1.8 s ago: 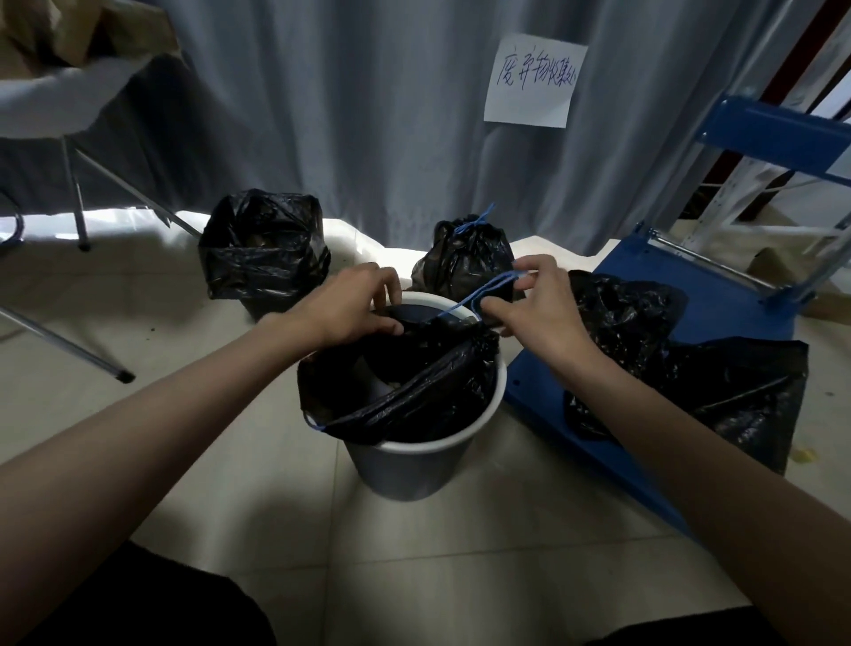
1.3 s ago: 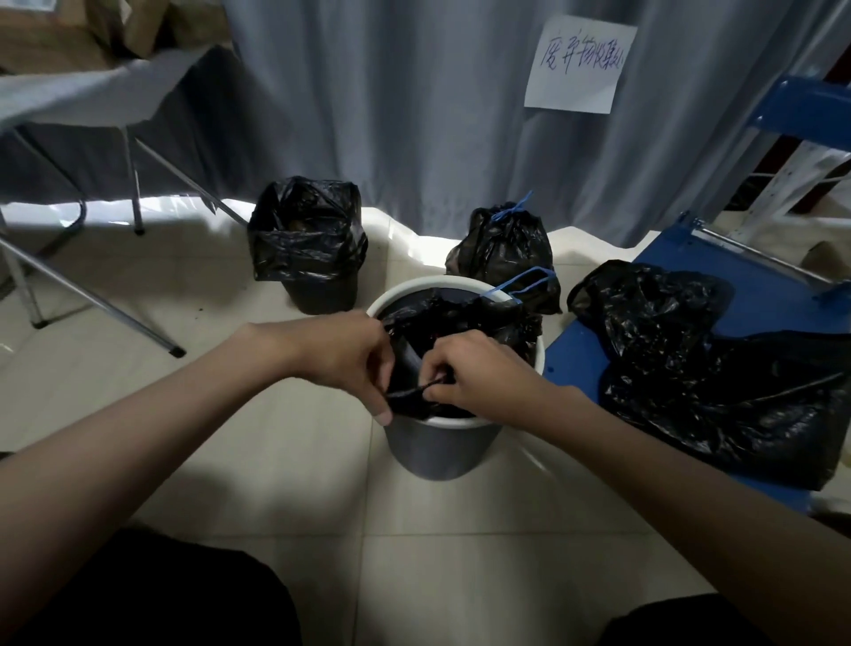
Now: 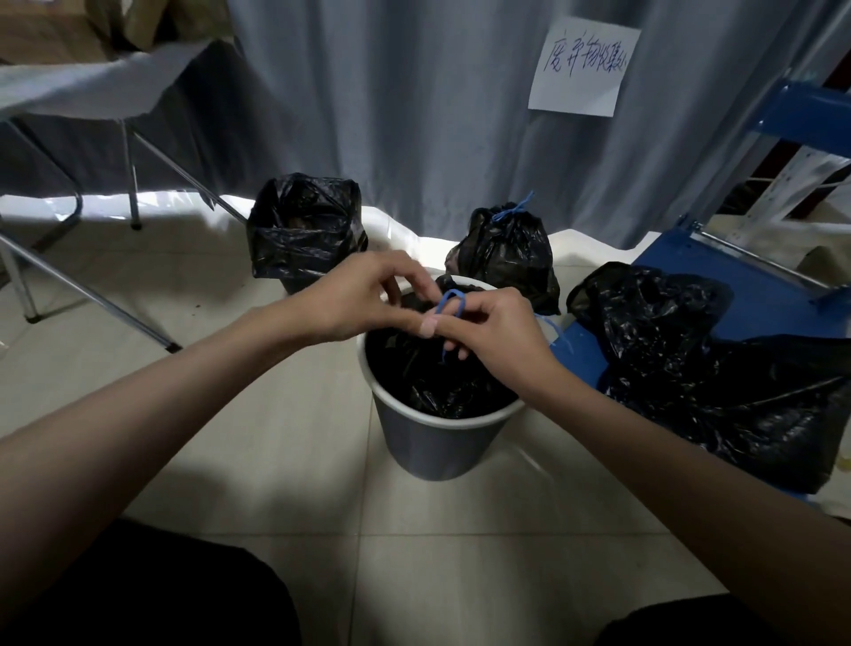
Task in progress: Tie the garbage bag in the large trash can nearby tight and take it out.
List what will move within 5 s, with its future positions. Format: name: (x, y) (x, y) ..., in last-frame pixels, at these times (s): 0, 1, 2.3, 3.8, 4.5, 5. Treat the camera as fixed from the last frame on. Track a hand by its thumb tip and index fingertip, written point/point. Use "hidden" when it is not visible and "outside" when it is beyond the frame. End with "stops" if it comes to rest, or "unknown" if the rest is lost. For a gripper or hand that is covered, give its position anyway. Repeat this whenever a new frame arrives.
black garbage bag with blue drawstring: (436, 365) (463, 369) (459, 372) (461, 366) (461, 368) (465, 374)
left hand: (435, 331)/(438, 305) (466, 329)/(440, 342) (446, 301)/(442, 319) (434, 305)/(436, 306) (479, 321)/(465, 316) (474, 305)/(475, 296)
right hand: (428, 321)/(430, 327) (473, 264)/(461, 255) (508, 330)/(504, 339) (490, 276)/(477, 284) (475, 289)/(478, 298) (482, 276)/(472, 296)

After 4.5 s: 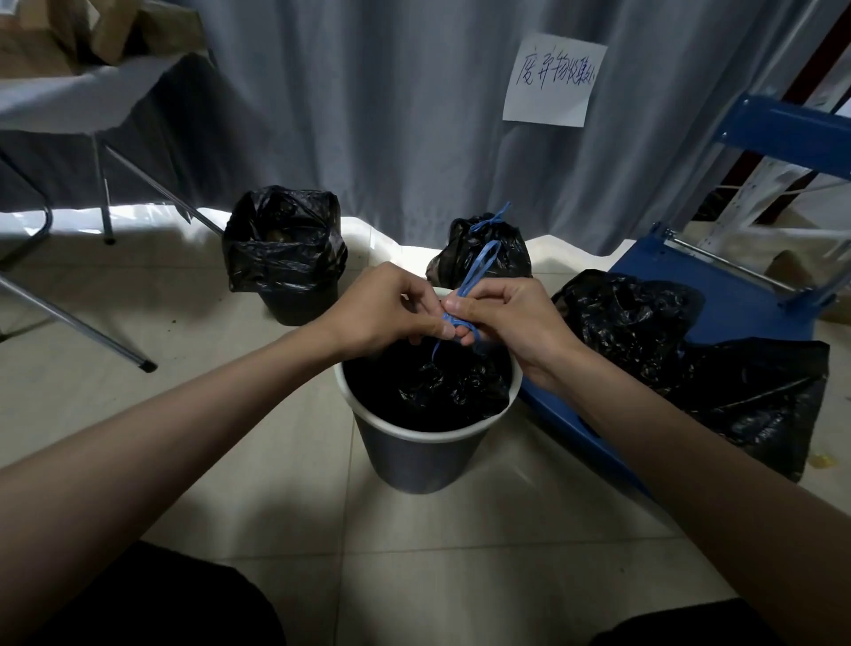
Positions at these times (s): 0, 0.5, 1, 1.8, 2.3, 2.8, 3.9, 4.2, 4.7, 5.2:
black garbage bag with blue drawstring: (436, 382) (441, 388) (438, 391) (428, 380) (435, 378) (422, 374) (427, 390) (417, 382) (402, 385) (427, 382)
left hand: (453, 334)/(439, 329) (448, 318)/(449, 310) (451, 321)/(459, 315) (422, 308)/(424, 319) (403, 307)/(411, 298) (357, 326)/(361, 312) (433, 347)/(413, 319) (440, 349)/(393, 331) (437, 337)/(400, 335) (420, 304)/(379, 316)
right hand: (448, 302)/(451, 311) (456, 289)/(447, 309) (450, 306)/(442, 318) (428, 324)/(434, 323) (454, 298)/(471, 325) (460, 370)/(499, 369) (435, 352)/(441, 369) (441, 361)/(454, 381) (421, 405)/(427, 415) (444, 305)/(423, 318)

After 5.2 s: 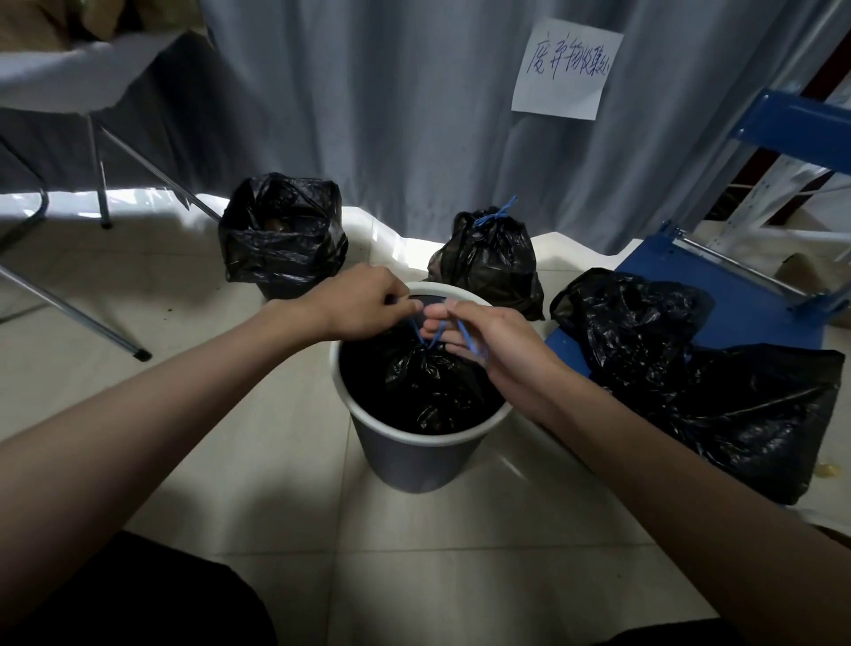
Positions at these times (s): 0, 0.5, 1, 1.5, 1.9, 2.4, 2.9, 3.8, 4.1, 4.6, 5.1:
left hand: (420, 301)/(377, 312) (432, 260)/(428, 296) (429, 332)/(435, 314) (434, 336)/(425, 315) (405, 360)/(395, 350) (450, 347)/(433, 341) (446, 342)/(429, 344) (455, 339)/(458, 342) (430, 333)/(435, 334) (423, 330)/(428, 331) (428, 329)/(411, 324)
right hand: (446, 303)/(423, 316) (394, 356)/(393, 332) (436, 327)/(414, 340) (450, 317)/(438, 318) (446, 322)/(437, 320) (439, 319)/(444, 320) (454, 310)/(445, 326) (459, 319)/(450, 309) (435, 330)/(440, 315) (416, 344)/(436, 328) (426, 333)/(438, 339)

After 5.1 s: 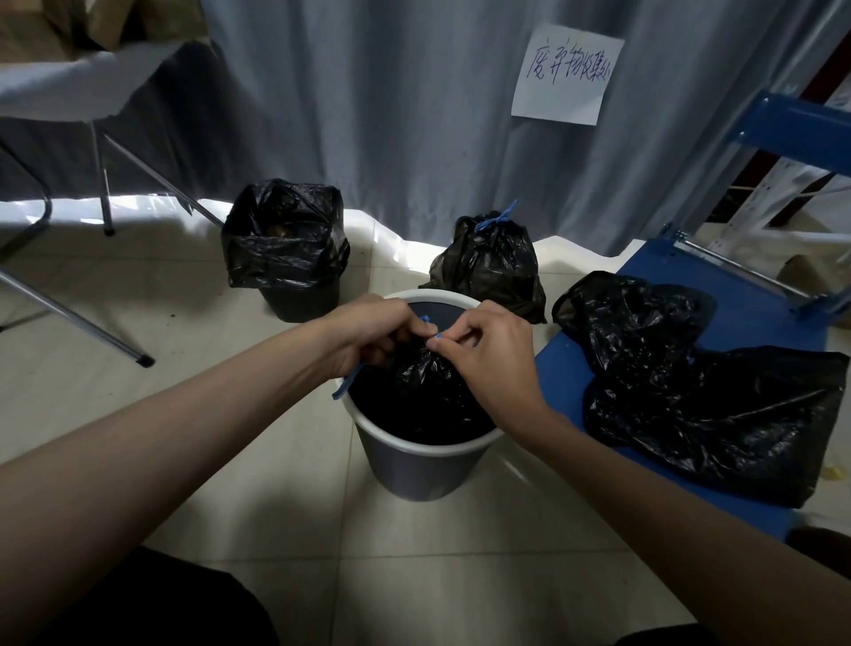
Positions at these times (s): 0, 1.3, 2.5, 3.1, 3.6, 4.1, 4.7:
left hand: (431, 335)/(415, 330) (420, 342)/(410, 343) (401, 325)/(390, 326) (416, 308)/(393, 317) (439, 291)/(420, 300) (414, 291)/(398, 303) (411, 292)/(399, 301)
right hand: (429, 338)/(441, 345) (447, 368)/(451, 377) (441, 331)/(441, 335) (429, 325)/(422, 326) (444, 321)/(432, 318) (464, 358)/(446, 336) (438, 362)/(444, 342)

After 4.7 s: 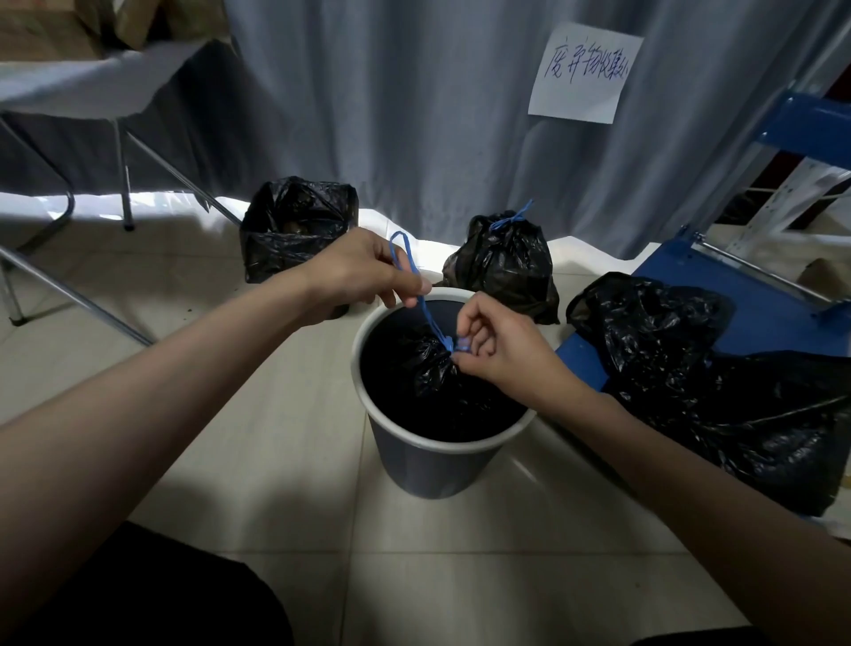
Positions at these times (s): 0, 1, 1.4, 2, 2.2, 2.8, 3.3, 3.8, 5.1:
black garbage bag with blue drawstring: (441, 384) (454, 381) (458, 382) (456, 382) (455, 383) (453, 383) (453, 384) (451, 381) (459, 380)
left hand: (430, 289)/(418, 298) (463, 286)/(451, 291) (447, 316)/(459, 298) (442, 312)/(439, 308) (440, 321)/(446, 312) (455, 332)/(447, 323) (452, 324)/(448, 314) (448, 316)/(448, 303) (460, 299)/(448, 307)
right hand: (455, 360)/(462, 339) (451, 320)/(441, 308) (469, 300)/(458, 308) (467, 312)/(465, 307) (466, 318)/(472, 314) (465, 319)/(463, 319) (466, 315)/(464, 317) (457, 312)/(460, 310) (480, 305)/(465, 317)

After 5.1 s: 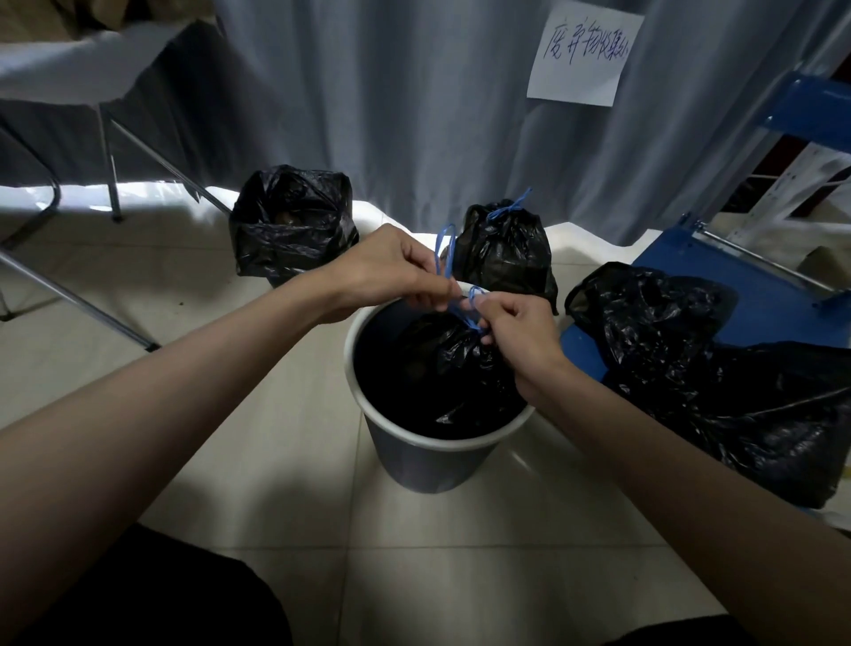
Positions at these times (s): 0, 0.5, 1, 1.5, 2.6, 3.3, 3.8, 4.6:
black garbage bag with blue drawstring: (455, 376) (447, 378) (449, 381) (450, 380) (452, 389) (440, 387) stops
left hand: (456, 292)/(443, 300) (452, 268)/(454, 268) (449, 309)/(446, 306) (452, 325)/(442, 318) (460, 329)/(461, 328) (434, 329)/(443, 335) (423, 330)/(434, 328) (433, 322)/(427, 311)
right hand: (477, 297)/(461, 311) (443, 308)/(420, 320) (458, 304)/(442, 318) (462, 307)/(448, 308) (457, 318)/(437, 320) (442, 350)/(451, 338) (444, 345)/(454, 348) (447, 379)/(460, 376)

